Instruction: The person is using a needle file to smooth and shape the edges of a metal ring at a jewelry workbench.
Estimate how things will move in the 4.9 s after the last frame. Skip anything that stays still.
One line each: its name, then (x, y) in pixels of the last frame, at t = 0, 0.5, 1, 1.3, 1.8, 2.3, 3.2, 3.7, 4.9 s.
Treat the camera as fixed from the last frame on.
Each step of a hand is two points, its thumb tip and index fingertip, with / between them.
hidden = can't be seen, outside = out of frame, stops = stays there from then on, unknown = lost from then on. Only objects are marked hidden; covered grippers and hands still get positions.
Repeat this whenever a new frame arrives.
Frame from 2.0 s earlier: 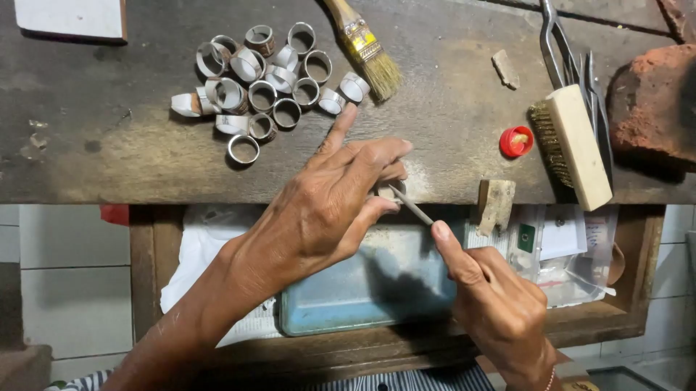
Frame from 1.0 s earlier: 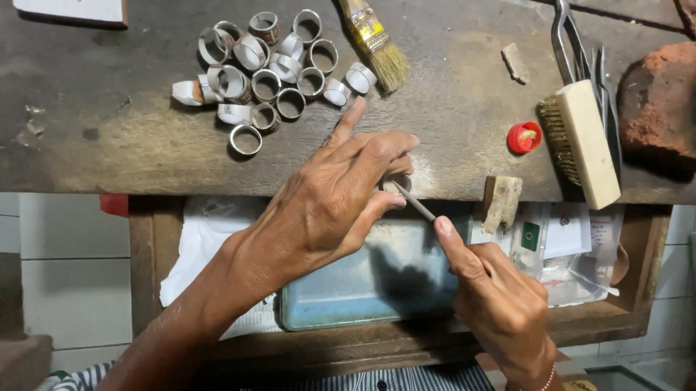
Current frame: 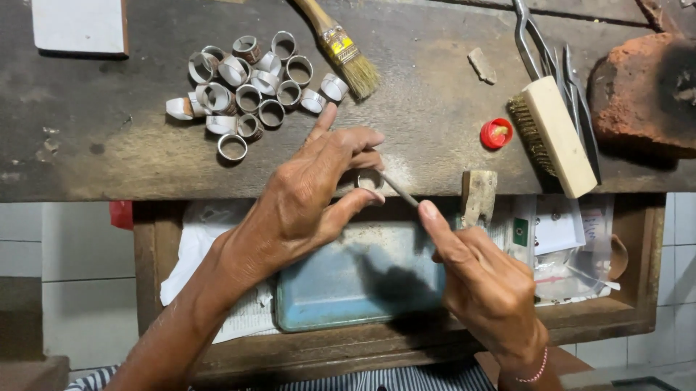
needle file: (406, 195) (378, 184) (379, 186) (391, 191) (399, 183) (395, 200) (378, 173) (396, 199) (394, 199)
left hand: (377, 189)/(380, 139) (378, 187)/(377, 144) (377, 185)/(377, 145) (380, 191)/(373, 143) (378, 191)/(375, 126) (377, 185)/(370, 124) (364, 189)/(377, 132) (374, 191)/(370, 126) (366, 186)/(368, 117)
right hand: (456, 235)/(429, 210) (443, 219)/(388, 191) (446, 221)/(391, 194) (452, 225)/(412, 206) (453, 219)/(419, 198) (455, 237)/(419, 215) (426, 209)/(385, 180) (460, 239)/(417, 213) (462, 236)/(415, 213)

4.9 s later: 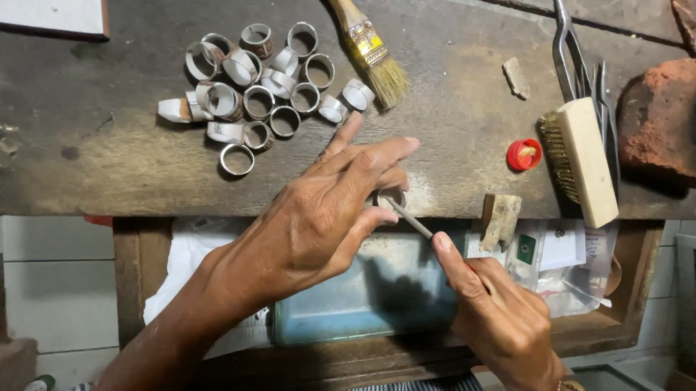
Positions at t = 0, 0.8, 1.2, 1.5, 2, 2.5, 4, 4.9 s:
needle file: (415, 224) (401, 198) (404, 212) (409, 216) (414, 220) (412, 219) (423, 215) (405, 199)
left hand: (391, 212)/(410, 145) (393, 217)/(416, 166) (402, 208)/(413, 167) (408, 216)/(414, 172) (409, 213)/(411, 171) (406, 210)/(411, 168) (408, 218)/(415, 172) (396, 211)/(415, 173)
right hand: (488, 271)/(441, 243) (461, 228)/(411, 203) (462, 249)/(423, 226) (473, 260)/(428, 232) (473, 264)/(436, 239) (477, 261)/(435, 235) (485, 254)/(449, 231) (460, 232)/(418, 204)

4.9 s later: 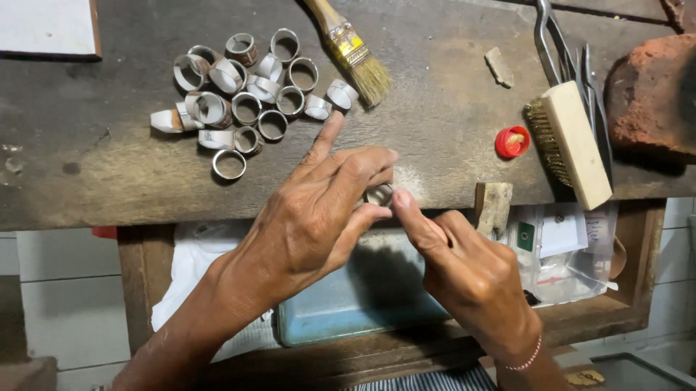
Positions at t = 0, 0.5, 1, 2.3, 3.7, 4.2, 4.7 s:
needle file: (389, 192) (392, 188) (409, 212) (398, 213) (401, 214) (402, 205) (396, 212)
left hand: (380, 204)/(392, 164) (379, 212)/(395, 146) (382, 207)/(391, 150) (382, 205)/(391, 161) (385, 206)/(388, 167) stops
right hand: (446, 221)/(401, 196) (452, 223)/(399, 193) (479, 250)/(430, 229) (457, 251)/(420, 226) (467, 255)/(423, 231) (459, 240)/(424, 219) (451, 251)/(412, 226)

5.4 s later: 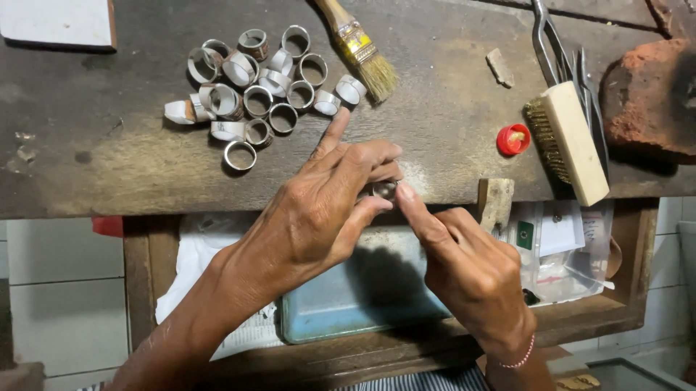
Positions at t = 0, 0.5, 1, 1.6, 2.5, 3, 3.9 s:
needle file: (395, 187) (397, 193) (396, 191) (409, 208) (410, 195) (415, 205) (414, 215)
left hand: (382, 197)/(398, 161) (388, 199)/(400, 159) (388, 200)/(399, 158) (395, 197)/(403, 156) (406, 201)/(404, 151) (402, 201)/(412, 152) (400, 199)/(402, 134)
right hand: (438, 212)/(404, 192) (452, 216)/(411, 198) (447, 218)/(410, 195) (468, 246)/(433, 223) (470, 240)/(429, 206) (464, 240)/(448, 214) (483, 255)/(442, 231)

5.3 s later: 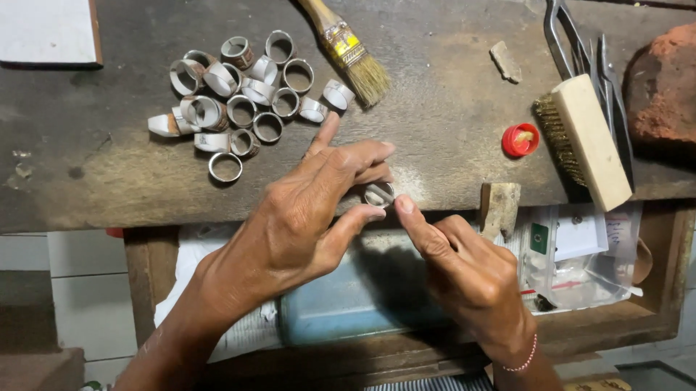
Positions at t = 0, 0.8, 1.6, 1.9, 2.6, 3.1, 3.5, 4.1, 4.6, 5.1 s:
needle file: (387, 197) (405, 218) (394, 199) (434, 203) (428, 204) (392, 205) (386, 199) (392, 210) (389, 195) (424, 211)
left hand: (377, 210)/(387, 153) (388, 210)/(383, 157) (394, 211)/(385, 151) (401, 215)/(383, 147) (400, 214)/(389, 155) (395, 212)/(378, 151) (390, 215)/(383, 151) (393, 214)/(389, 160) (392, 219)/(388, 160) (399, 232)/(392, 144)
right hand: (443, 229)/(407, 203) (488, 261)/(432, 236) (456, 230)/(414, 208) (454, 249)/(458, 224) (465, 248)/(449, 222) (442, 243)/(414, 214) (445, 235)/(401, 205) (447, 245)/(414, 218) (445, 226)/(401, 199) (453, 260)/(445, 231)

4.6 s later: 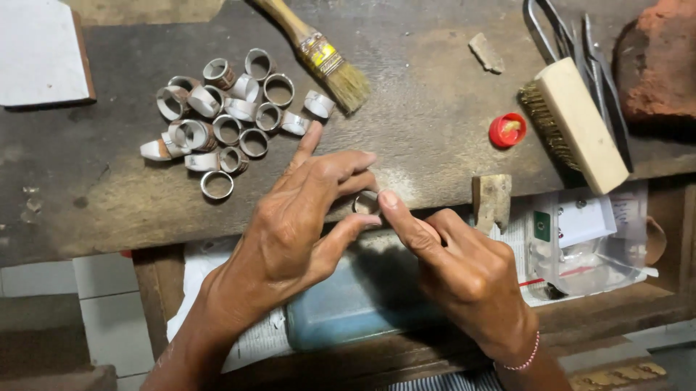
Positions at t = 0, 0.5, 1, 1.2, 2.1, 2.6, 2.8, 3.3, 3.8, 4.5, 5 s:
needle file: (376, 197) (417, 209) (395, 224) (373, 205) (370, 201) (368, 195) (369, 194) (405, 202) (369, 203) (367, 205) (362, 204)
silver metal ring: (368, 204) (362, 205) (356, 204) (356, 206) (357, 205) (357, 204) (357, 205) (349, 198) (343, 197) (341, 202) (340, 205)
left hand: (380, 219)/(368, 163) (388, 231)/(368, 148) (373, 217)/(356, 146) (364, 216)/(357, 151) (369, 215)/(361, 155) (365, 213)/(360, 157) (371, 223)/(366, 159) (371, 217)/(354, 141) (356, 206)/(345, 137) (353, 214)/(346, 159) (350, 214)/(342, 160)
right hand: (435, 222)/(388, 199) (450, 254)/(437, 227) (458, 263)/(421, 244) (434, 238)/(390, 213) (422, 227)/(383, 206) (422, 215)/(380, 197) (417, 228)/(379, 201) (470, 248)/(433, 223) (435, 240)/(390, 212) (429, 239)/(390, 217) (426, 228)/(380, 210)

